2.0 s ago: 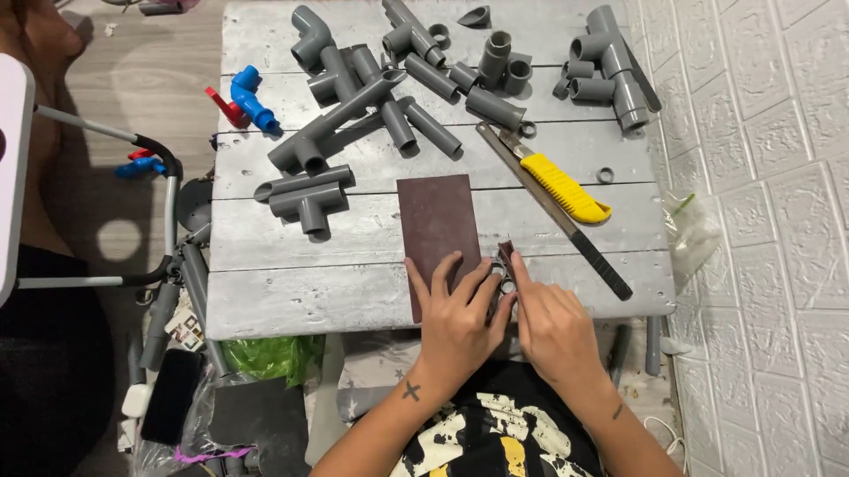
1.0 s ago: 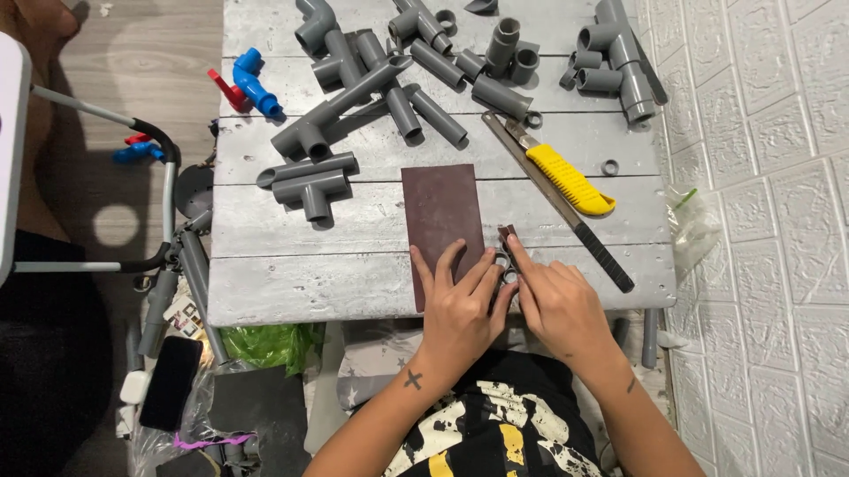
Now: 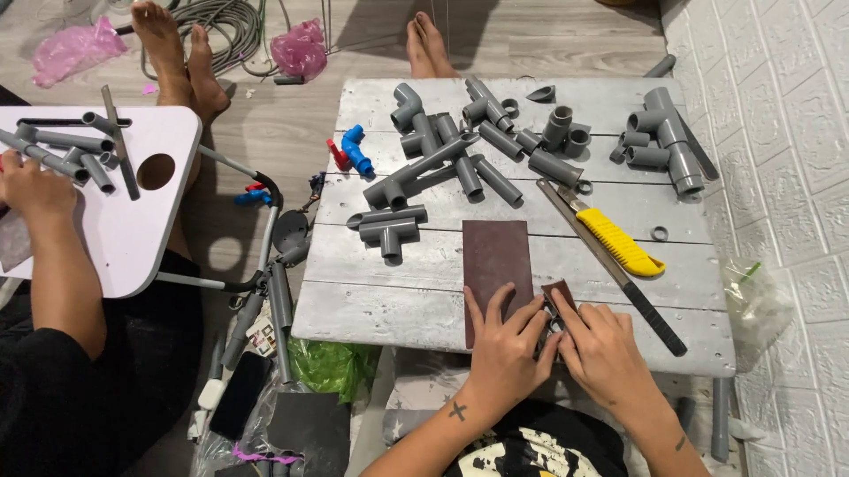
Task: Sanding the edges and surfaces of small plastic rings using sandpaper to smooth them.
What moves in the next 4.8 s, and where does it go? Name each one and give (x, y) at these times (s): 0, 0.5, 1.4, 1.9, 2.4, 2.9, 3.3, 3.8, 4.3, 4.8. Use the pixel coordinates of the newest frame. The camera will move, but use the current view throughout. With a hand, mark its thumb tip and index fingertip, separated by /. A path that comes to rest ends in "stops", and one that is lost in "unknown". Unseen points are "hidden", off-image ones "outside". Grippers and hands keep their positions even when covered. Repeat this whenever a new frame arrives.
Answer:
cluster of small gray plastic rings: (550, 319) (550, 317) (552, 316) (552, 314) (557, 314) (507, 280) (513, 298) (515, 290) (506, 287) (507, 288)
small folded sandpaper piece: (557, 295) (558, 299) (560, 303) (558, 299) (576, 272) (585, 283) (568, 308) (561, 285) (531, 275) (551, 303)
left hand: (555, 336)/(546, 317) (552, 335)/(545, 314) (556, 333)/(546, 310) (557, 336)/(547, 316) (558, 337)/(549, 320) (521, 307)/(507, 252) (507, 325)/(521, 274) (518, 316)/(516, 266) (516, 313)/(511, 269) (506, 299)/(509, 262)
right hand: (563, 337)/(556, 292) (564, 330)/(556, 292) (570, 340)/(558, 297) (572, 339)/(558, 293) (577, 304)/(577, 265) (582, 302)/(573, 277) (562, 324)/(548, 308) (550, 308)/(546, 278) (525, 308)/(524, 279) (531, 313)/(515, 289)

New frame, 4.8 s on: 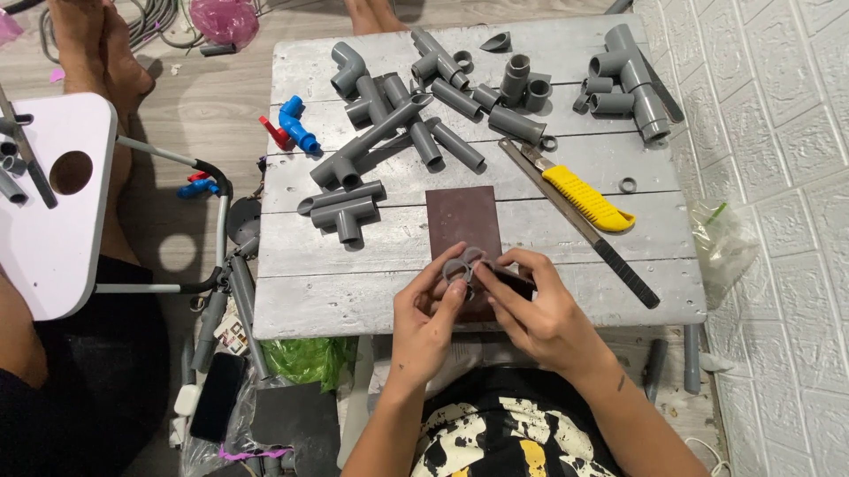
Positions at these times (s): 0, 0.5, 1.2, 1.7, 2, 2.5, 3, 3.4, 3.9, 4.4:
cluster of small gray plastic rings: (463, 268) (474, 277) (471, 287) (471, 286) (465, 271) (431, 253) (419, 269) (416, 264) (411, 264) (426, 261)
small folded sandpaper piece: (509, 280) (509, 298) (510, 296) (524, 276) (512, 275) (457, 267) (443, 254) (444, 257) (437, 260) (472, 242)
left hand: (463, 281)/(463, 239) (466, 288)/(475, 253) (468, 301)/(475, 261) (466, 287)/(477, 258) (465, 284)/(468, 254) (435, 276)/(432, 234) (427, 280)/(424, 242) stops
right hand: (490, 293)/(470, 269) (507, 303)/(504, 303) (514, 296)/(514, 297) (519, 286)/(514, 283) (506, 297)/(499, 265) (458, 319)/(448, 261) (452, 306)/(439, 250) (459, 304)/(437, 249) (466, 308)/(436, 257) (494, 287)/(473, 238)

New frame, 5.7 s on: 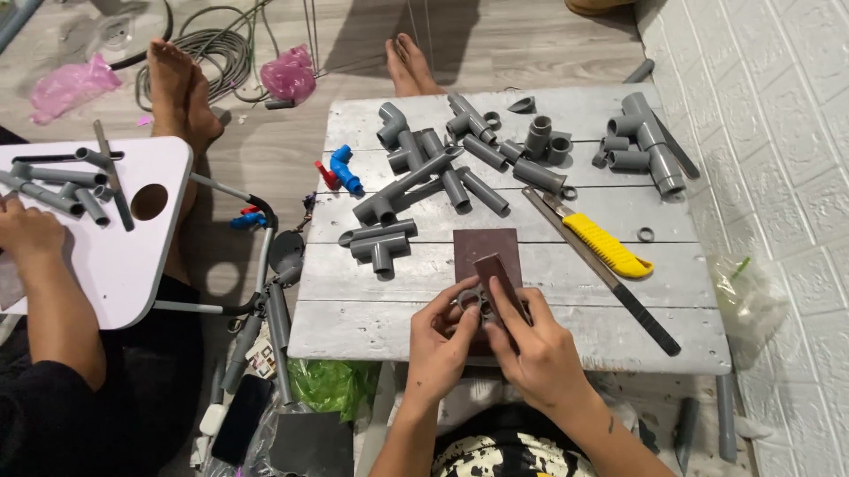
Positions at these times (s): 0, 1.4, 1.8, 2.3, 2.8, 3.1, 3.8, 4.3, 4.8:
cluster of small gray plastic rings: (475, 303) (457, 313) (458, 312) (475, 327) (476, 320) (489, 329) (500, 340) (498, 341) (456, 318)
small folded sandpaper piece: (497, 281) (488, 306) (487, 304) (541, 303) (544, 321) (528, 338) (542, 349) (539, 345) (512, 365)
left hand: (476, 314)/(480, 281) (476, 316)/(471, 286) (480, 312)/(468, 272) (470, 304)/(474, 270) (480, 317)/(491, 287) (491, 334)/(501, 295) (498, 340)/(514, 310) (497, 340)/(514, 309) (465, 316)/(476, 294)
right hand: (491, 328)/(491, 281) (490, 330)/(499, 305) (486, 325)/(497, 309) (535, 310)/(539, 300) (535, 326)/(546, 320) (534, 332)/(518, 321) (534, 354)/(509, 339) (535, 345)/(509, 328) (517, 364)/(491, 351)

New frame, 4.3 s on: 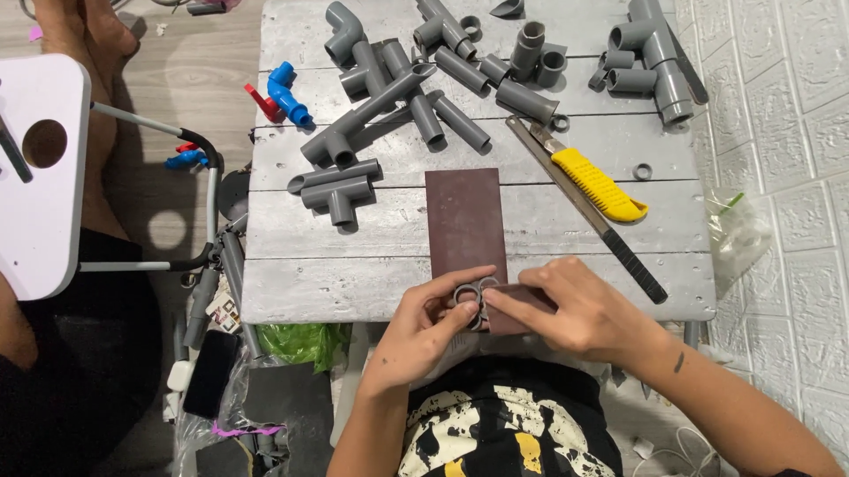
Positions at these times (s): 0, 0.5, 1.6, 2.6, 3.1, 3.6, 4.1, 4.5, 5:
cluster of small gray plastic rings: (474, 299) (425, 277) (450, 278) stops
small folded sandpaper piece: (517, 309) (489, 328) (491, 302) (452, 295) (439, 284) (474, 285) (500, 298) stops
short gray PVC pipe: (460, 121) (460, 121) (460, 121) (460, 121) (462, 110) (542, 318) (581, 321) (592, 318) (536, 309)
left hand: (472, 305)/(489, 267) (433, 281)/(446, 255) (475, 325)/(457, 271) (432, 291)/(437, 281) (416, 285)/(419, 263) (459, 296)/(454, 266) (496, 321)/(501, 263) (499, 314)/(516, 254) (484, 291)/(491, 286)
right hand: (514, 309)/(484, 291) (494, 327)/(465, 315) (511, 314)/(529, 282) (506, 220)/(490, 216) (479, 123)/(487, 111) (519, 309)/(506, 295) (538, 322)/(529, 310) (545, 304)/(550, 299) (540, 318)/(531, 282)

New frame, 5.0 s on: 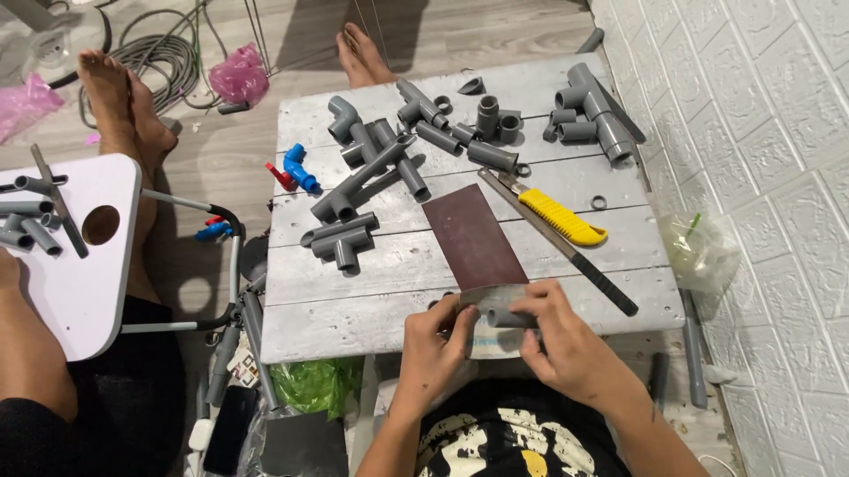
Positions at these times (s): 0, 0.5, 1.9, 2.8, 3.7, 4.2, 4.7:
small folded sandpaper piece: (495, 322) (497, 316) (483, 283) (456, 168) stops
short gray PVC pipe: (512, 318) (489, 324) (436, 297) (381, 296) (359, 293) (380, 276) (396, 271)
long beveled gray pipe with tee fitting: (363, 175) (363, 175) (363, 175) (362, 186) (487, 177) (434, 117) (408, 130)
left hand: (474, 314)/(481, 310) (488, 335)/(491, 313) (434, 302)/(434, 300) (382, 303)/(383, 293) (383, 305)/(369, 288) (404, 299)/(388, 289) (409, 291)/(397, 287)
right hand: (529, 338)/(516, 305) (510, 342)/(506, 326) (518, 265)/(505, 259) (406, 165)/(402, 146) (529, 184)/(537, 119) (458, 121)/(460, 105) (440, 136)/(435, 110)

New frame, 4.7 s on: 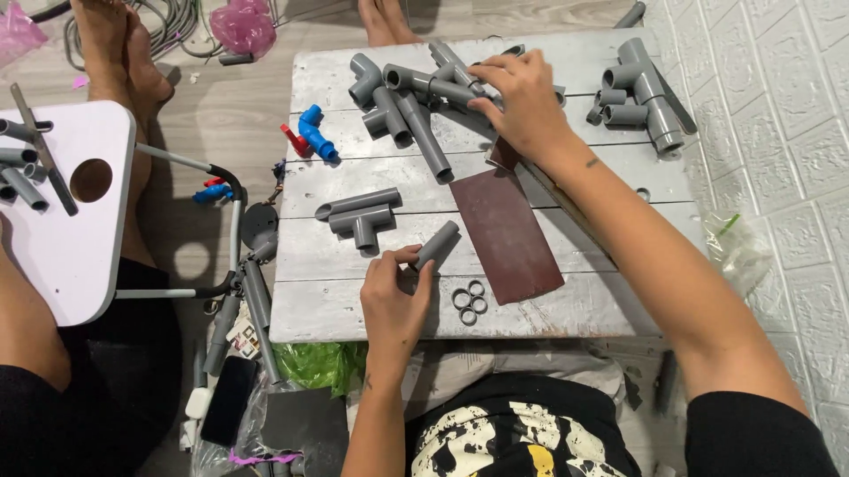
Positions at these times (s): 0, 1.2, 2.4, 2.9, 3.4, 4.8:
small folded sandpaper piece: (504, 151) (563, 205) (528, 265) (521, 268) (498, 262) (510, 258)
short gray PVC pipe: (435, 246) (377, 150) stops
medium-length gray PVC pipe: (424, 138) (408, 104) (506, 243) (522, 252) (504, 238) (513, 236)
left hand: (429, 267)/(417, 261) (430, 145)/(403, 114) (488, 257)/(501, 209) (497, 259)/(513, 254) (505, 255)/(488, 231) (523, 273)/(498, 222)
right hand: (472, 101)/(470, 71) (572, 233)/(584, 226) (539, 252)/(547, 233) (524, 256)/(543, 233) (490, 286)/(507, 238) (501, 274)/(523, 228)

